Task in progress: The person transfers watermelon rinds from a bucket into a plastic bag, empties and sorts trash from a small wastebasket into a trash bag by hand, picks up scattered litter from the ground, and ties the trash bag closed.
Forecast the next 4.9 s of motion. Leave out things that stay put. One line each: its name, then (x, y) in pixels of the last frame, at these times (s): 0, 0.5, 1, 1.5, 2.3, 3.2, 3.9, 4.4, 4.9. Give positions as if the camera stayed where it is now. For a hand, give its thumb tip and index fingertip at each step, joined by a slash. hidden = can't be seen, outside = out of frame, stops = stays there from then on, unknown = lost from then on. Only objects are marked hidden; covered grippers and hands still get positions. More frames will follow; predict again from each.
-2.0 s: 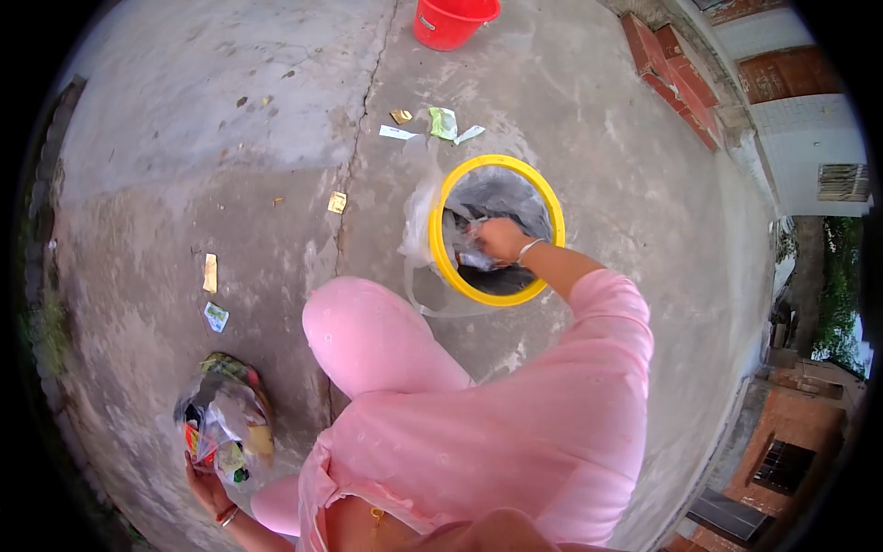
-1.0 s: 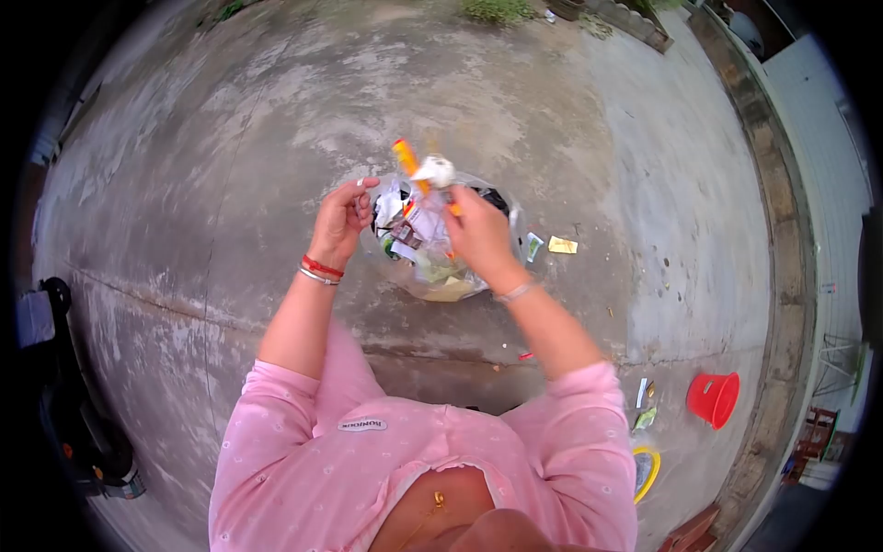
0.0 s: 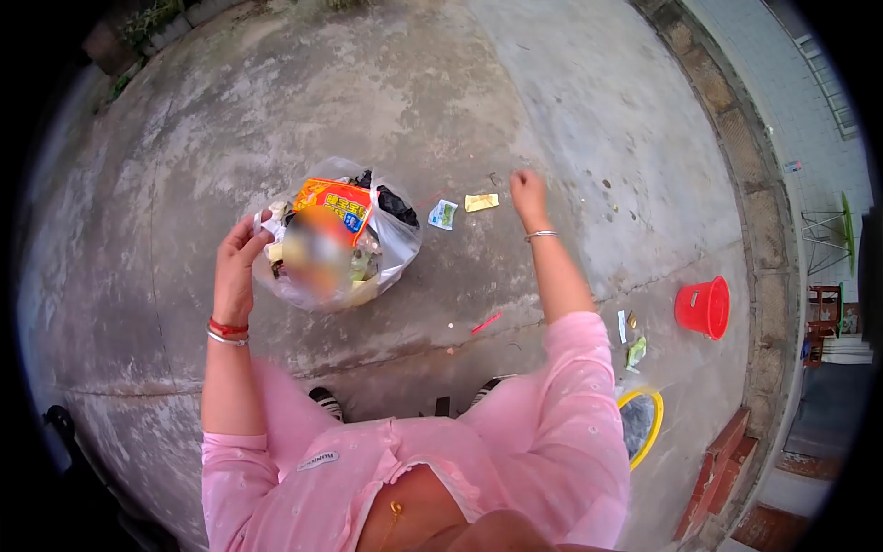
clear plastic trash bag: (338, 237) (355, 231) (311, 239) (302, 250) (380, 256) (380, 256) (374, 252) (378, 251) (358, 261)
blue and white sachet: (443, 214) (440, 212) (479, 156) hidden hidden hidden hidden hidden hidden
pale yellow sachet: (481, 201) (461, 196) (480, 131) hidden hidden hidden hidden hidden hidden
green and white wrapper: (636, 352) (636, 352) (636, 352) (636, 352) (636, 352) (636, 352) (638, 314) (611, 274) (330, 202)
left hand: (265, 235)/(270, 215) (288, 231)/(292, 213) (266, 228)/(269, 214) (257, 237)/(258, 229) (315, 224)/(322, 212) (323, 213)/(319, 219) (304, 217)/(293, 214) (309, 232)/(306, 218) (339, 228)/(336, 223)
right hand: (502, 174)/(505, 173) (436, 221)/(459, 203) (480, 159)/(498, 148) (346, 205)/(345, 182) (317, 236)/(316, 229) (591, 203)/(595, 197) (620, 292)/(633, 306) (608, 279)/(617, 276) (356, 203)/(347, 199)

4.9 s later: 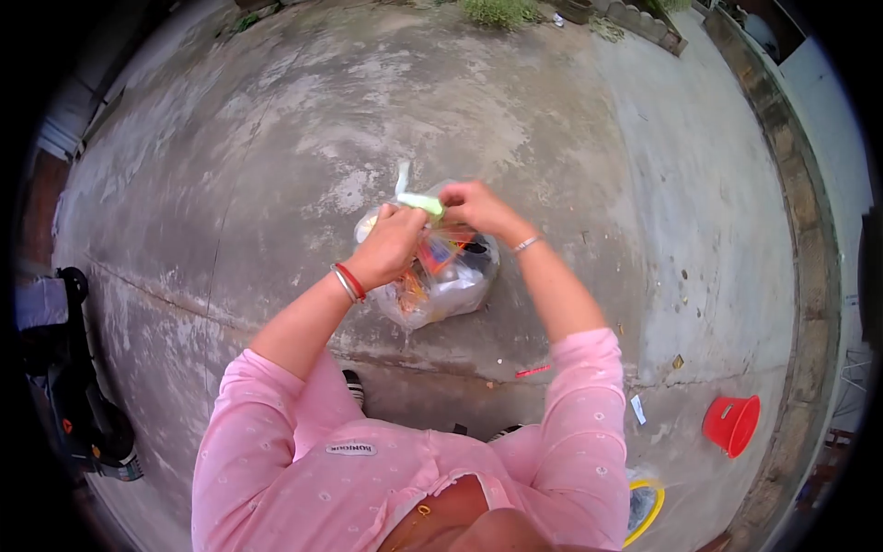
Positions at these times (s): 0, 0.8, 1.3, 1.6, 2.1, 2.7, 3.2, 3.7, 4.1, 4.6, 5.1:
clear plastic trash bag: (435, 269) (417, 263) (414, 271) (415, 273) (418, 277) (411, 271) (411, 270) (411, 271) (398, 286) (410, 267) (420, 268)
left hand: (425, 232)/(423, 227) (424, 225)/(419, 222) (423, 217)/(420, 217) (419, 217)/(416, 224) (415, 221)/(414, 231) (413, 238)/(419, 226) (405, 238)/(404, 230) (397, 268)/(392, 268) (401, 219)/(403, 238) (406, 246)/(402, 247) (428, 212)/(420, 218)
right hand: (447, 212)/(439, 206) (439, 212)/(425, 207) (431, 222)/(433, 221) (425, 222)/(428, 221) (426, 222)/(430, 222) (430, 229)/(426, 219) (424, 229)/(418, 228) (455, 227)/(450, 225) (427, 225)/(424, 233) (430, 245)/(430, 241) (420, 244)/(427, 245)

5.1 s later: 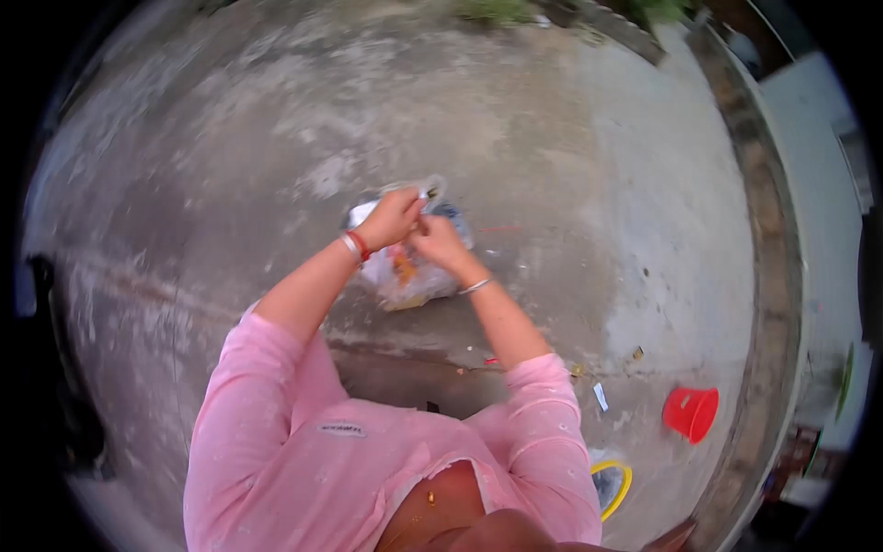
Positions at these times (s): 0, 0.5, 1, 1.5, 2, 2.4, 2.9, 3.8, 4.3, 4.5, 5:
clear plastic trash bag: (410, 255) (440, 264) (430, 269) (410, 259) (413, 260) (426, 254) (403, 252) (390, 236) (394, 234) stops
left hand: (423, 202)/(414, 207) (413, 226)/(415, 227) (413, 220)/(410, 221) (406, 222)/(409, 225) (407, 231)/(417, 220) (404, 224)/(406, 215) (397, 233)/(391, 231) (380, 264)/(376, 261) (371, 259)/(373, 258) stops
right hand: (411, 232)/(416, 233) (420, 215)/(413, 229) (425, 206)/(421, 200) (423, 235)/(424, 236) (416, 223)/(409, 218) (415, 221)/(407, 222) (416, 220)/(417, 219) (399, 289)/(394, 261) (385, 281)/(370, 260) (412, 293)/(403, 266) (364, 283)/(357, 268)

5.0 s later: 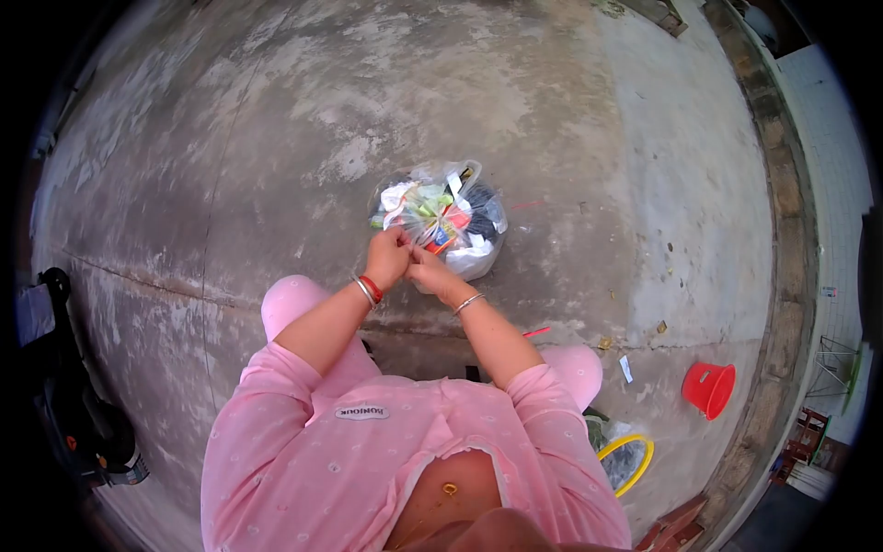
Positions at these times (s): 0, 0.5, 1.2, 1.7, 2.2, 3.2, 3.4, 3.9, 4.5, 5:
clear plastic trash bag: (439, 224) (441, 223) (436, 233) (456, 232) (483, 260) (483, 260) (483, 260) (483, 260) (483, 260) (462, 244)
white strip wrapper: (625, 368) (625, 368) (625, 368) (625, 368) (625, 368) (616, 340) (614, 334) (638, 325) (662, 315) (649, 259)
gold foil wrapper: (606, 344) (606, 344) (606, 344) (606, 344) (606, 344) (606, 344) (606, 340) hidden hidden (633, 269)
dark gold foil wrapper: (661, 327) (661, 327) (661, 327) (661, 327) (661, 327) (661, 327) (661, 327) (661, 327) (663, 325) (634, 266)
left hand: (409, 245)/(408, 244) (418, 235)/(418, 235) (419, 223)/(422, 215) (437, 226)/(436, 223) (430, 171)/(424, 183) (375, 194)/(382, 201) (379, 191)/(386, 199) (377, 187)/(377, 196) (374, 222)/(377, 229) (414, 234)/(414, 240)
right hand: (405, 271)/(397, 256) (468, 256)/(463, 241) (456, 221)/(456, 208) (600, 255)/(598, 247) (606, 350)/(604, 350) (621, 361)/(623, 362) (610, 345)/(619, 347) (618, 332)/(618, 334) (661, 325)/(665, 325) (638, 272)/(637, 270)

